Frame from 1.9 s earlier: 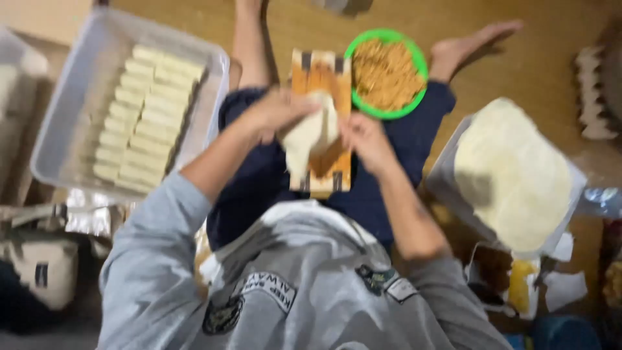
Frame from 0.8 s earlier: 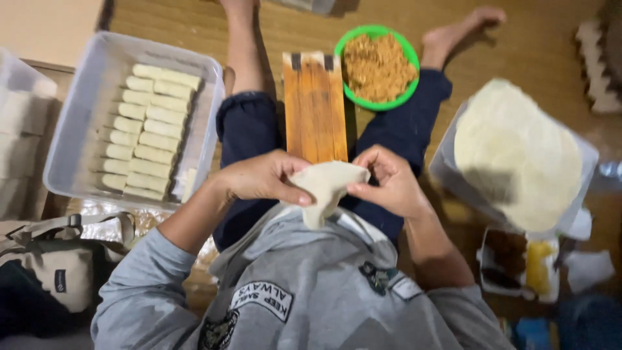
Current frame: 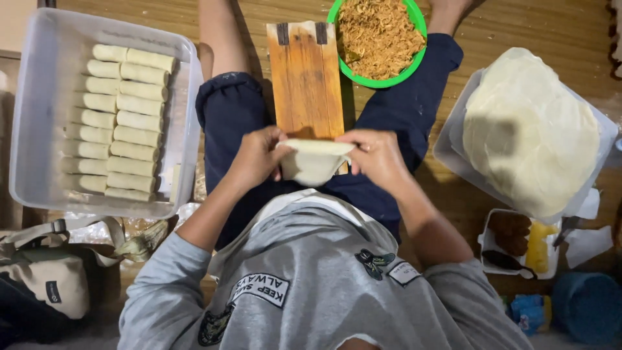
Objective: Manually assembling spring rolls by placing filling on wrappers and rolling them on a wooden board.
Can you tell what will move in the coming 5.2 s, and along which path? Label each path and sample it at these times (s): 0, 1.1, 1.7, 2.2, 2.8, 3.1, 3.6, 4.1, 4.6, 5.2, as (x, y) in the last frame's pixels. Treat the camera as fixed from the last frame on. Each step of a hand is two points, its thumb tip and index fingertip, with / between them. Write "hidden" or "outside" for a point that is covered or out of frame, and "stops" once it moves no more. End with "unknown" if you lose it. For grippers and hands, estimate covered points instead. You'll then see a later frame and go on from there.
thin pale spring roll wrapper: (314, 159) (305, 88) stops
pinch of shredded orange filling: hidden hidden hidden hidden (398, 35) (329, 71) (305, 105) (302, 102) (303, 103) (304, 109)
left hand: (291, 147)/(288, 149) (284, 118)/(284, 107) (295, 113)/(281, 83) (294, 108)/(285, 85) (290, 115)/(281, 92) (282, 115)/(276, 95) (297, 105)/(295, 95) (287, 102)/(287, 102) (283, 95)/(286, 90) (294, 96)/(295, 91)
right hand: (346, 150)/(337, 137) (335, 112)/(329, 105) (377, 48)/(372, 30) (387, 42)/(382, 38) (398, 21)/(399, 9) (331, 63)/(332, 57) (313, 103)/(307, 91) (311, 96)/(311, 98) (312, 97)/(312, 90) (304, 105)/(305, 98)

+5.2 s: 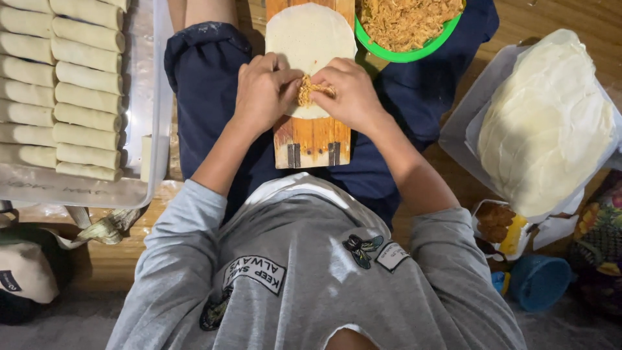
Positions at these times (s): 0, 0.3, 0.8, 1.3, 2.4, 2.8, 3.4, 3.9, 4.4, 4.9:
left hand: (300, 80)/(301, 73) (299, 78)/(300, 71) (298, 108)/(294, 70) (306, 103)/(307, 83) (291, 106)/(280, 100) (294, 125)/(295, 128) (313, 117)/(316, 119) (318, 128)/(308, 115) (303, 104)/(303, 103) (294, 75)/(294, 72)
right hand: (312, 93)/(314, 84) (322, 90)/(322, 79) (318, 100)/(319, 82) (305, 106)/(309, 79) (294, 110)/(297, 74) (307, 100)/(315, 68) (328, 120)/(329, 115) (330, 121)/(330, 119) (333, 110)/(329, 105) (324, 82)/(331, 73)

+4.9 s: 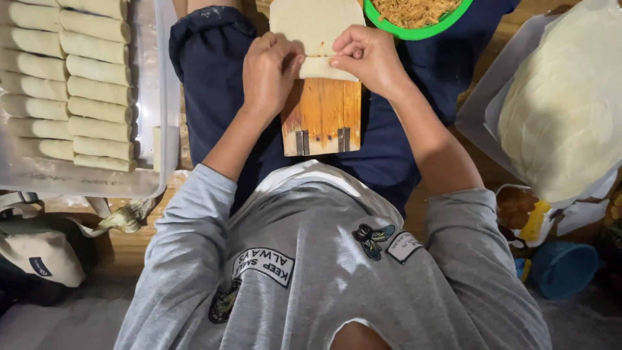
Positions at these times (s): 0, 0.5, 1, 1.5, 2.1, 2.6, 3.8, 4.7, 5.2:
thin pale spring roll wrapper: (317, 41) (314, 36) (316, 44) (306, 47) (303, 42) (305, 47) (303, 33) (310, 25) (318, 17)
hinged wooden board: (319, 61) (319, 61) (319, 61) (314, 65) (314, 60) (313, 65) (318, 47) stops
left hand: (299, 55)/(298, 52) (335, 98)/(333, 62) (332, 103)/(344, 73) (337, 98)/(337, 74) (319, 97)/(325, 66) (307, 91)/(281, 50) (301, 74)/(301, 70) (321, 68)/(309, 52) (315, 71)/(313, 53)
right hand: (331, 62)/(337, 52) (331, 60)/(339, 52) (358, 75)/(377, 46) (340, 132)/(350, 106) (331, 139)/(351, 106) (334, 88)/(334, 81) (296, 27)/(300, 1) outside (324, 73)/(327, 49)

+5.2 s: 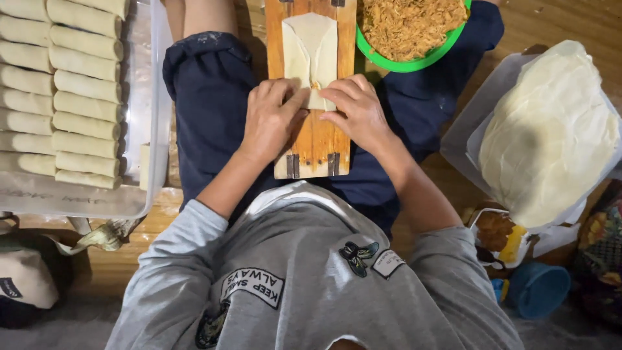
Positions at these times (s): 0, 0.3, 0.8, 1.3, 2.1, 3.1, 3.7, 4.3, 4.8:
thin pale spring roll wrapper: (311, 61) (311, 57) (310, 52) (312, 46) (313, 16) (306, 56) (268, 90) (114, 201) hidden
hinged wooden board: (312, 85) (312, 85) (312, 85) (312, 85) (312, 85) (312, 85) (291, 92) (276, 88) (298, 71)
left hand: (307, 109)/(305, 93) (306, 93)/(305, 82) (315, 77)/(307, 65) (296, 35)/(290, 31) (296, 6)/outside (300, 73)/(287, 17) (220, 78)/(227, 58) (253, 146)/(255, 131) (295, 131)/(293, 126)
right hand: (315, 113)/(319, 91) (328, 99)/(317, 89) (321, 84)/(322, 71) (326, 46)/(325, 43) (328, 4)/(322, 3) (302, 87)/(325, 29) (274, 100)/(266, 82) (99, 190)/(93, 187) (85, 213)/(94, 216)

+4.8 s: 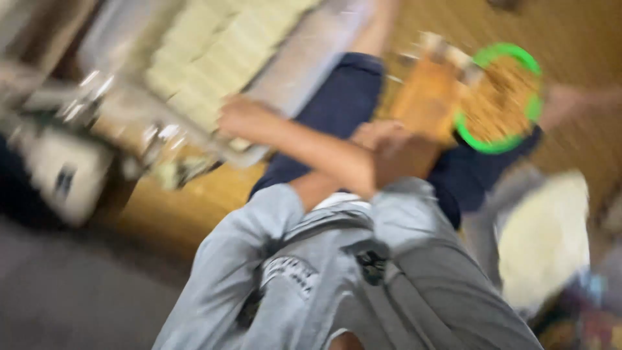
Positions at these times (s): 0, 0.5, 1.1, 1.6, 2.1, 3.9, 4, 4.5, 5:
thin pale spring roll wrapper: hidden hidden (574, 251) (554, 239) (557, 241) (556, 292) (553, 301) outside outside
hinged wooden board: (426, 102) (470, 136) (487, 145) (487, 145) (487, 145) (487, 145) (487, 145) (466, 131) (423, 117)
left hand: (404, 144)/(401, 140) (435, 154)/(450, 146) (469, 152)/(479, 149) (481, 152)/(492, 149) (475, 154)/(487, 152) (462, 153)/(472, 150) (465, 153)/(477, 150) (499, 200)/(524, 199) (580, 198)/(609, 158)
right hand: (220, 121)/(219, 128) (483, 188)/(484, 182) (602, 252)/(606, 264) (580, 239)/(584, 252) (586, 246)/(584, 255) (583, 316)/(582, 328) (586, 329)/(585, 343) outside outside

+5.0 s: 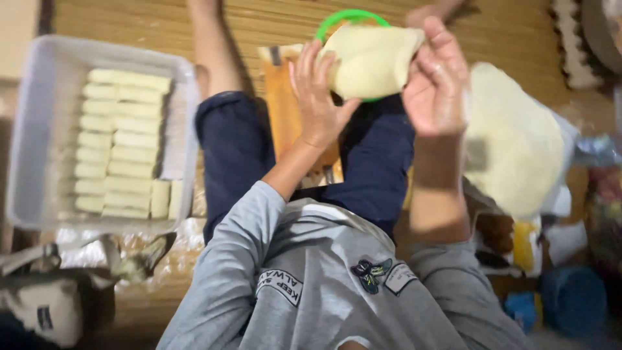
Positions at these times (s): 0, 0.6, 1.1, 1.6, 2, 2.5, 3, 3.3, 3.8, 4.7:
thin pale spring roll wrapper: (371, 61) (281, 149) (301, 160) (316, 130) (307, 63) (296, 90) (296, 109) (298, 102) (301, 106) (304, 102)
left hand: (364, 94)/(334, 59) (291, 115)/(285, 125) (290, 156)/(284, 160) (290, 120)/(291, 112) (279, 59)/(279, 45) (272, 115)/(279, 101) (291, 145)/(282, 122) (287, 133)/(281, 112) (299, 70)/(298, 69) (303, 47)/(300, 43)
right hand: (423, 54)/(432, 25) (294, 139)/(295, 109) (322, 139)/(316, 141) (350, 128)/(345, 117) (335, 61)/(327, 49) (326, 108)/(319, 99) (327, 134)/(319, 121) (327, 93)/(326, 91) (317, 66)/(318, 72) (352, 42)/(353, 34)

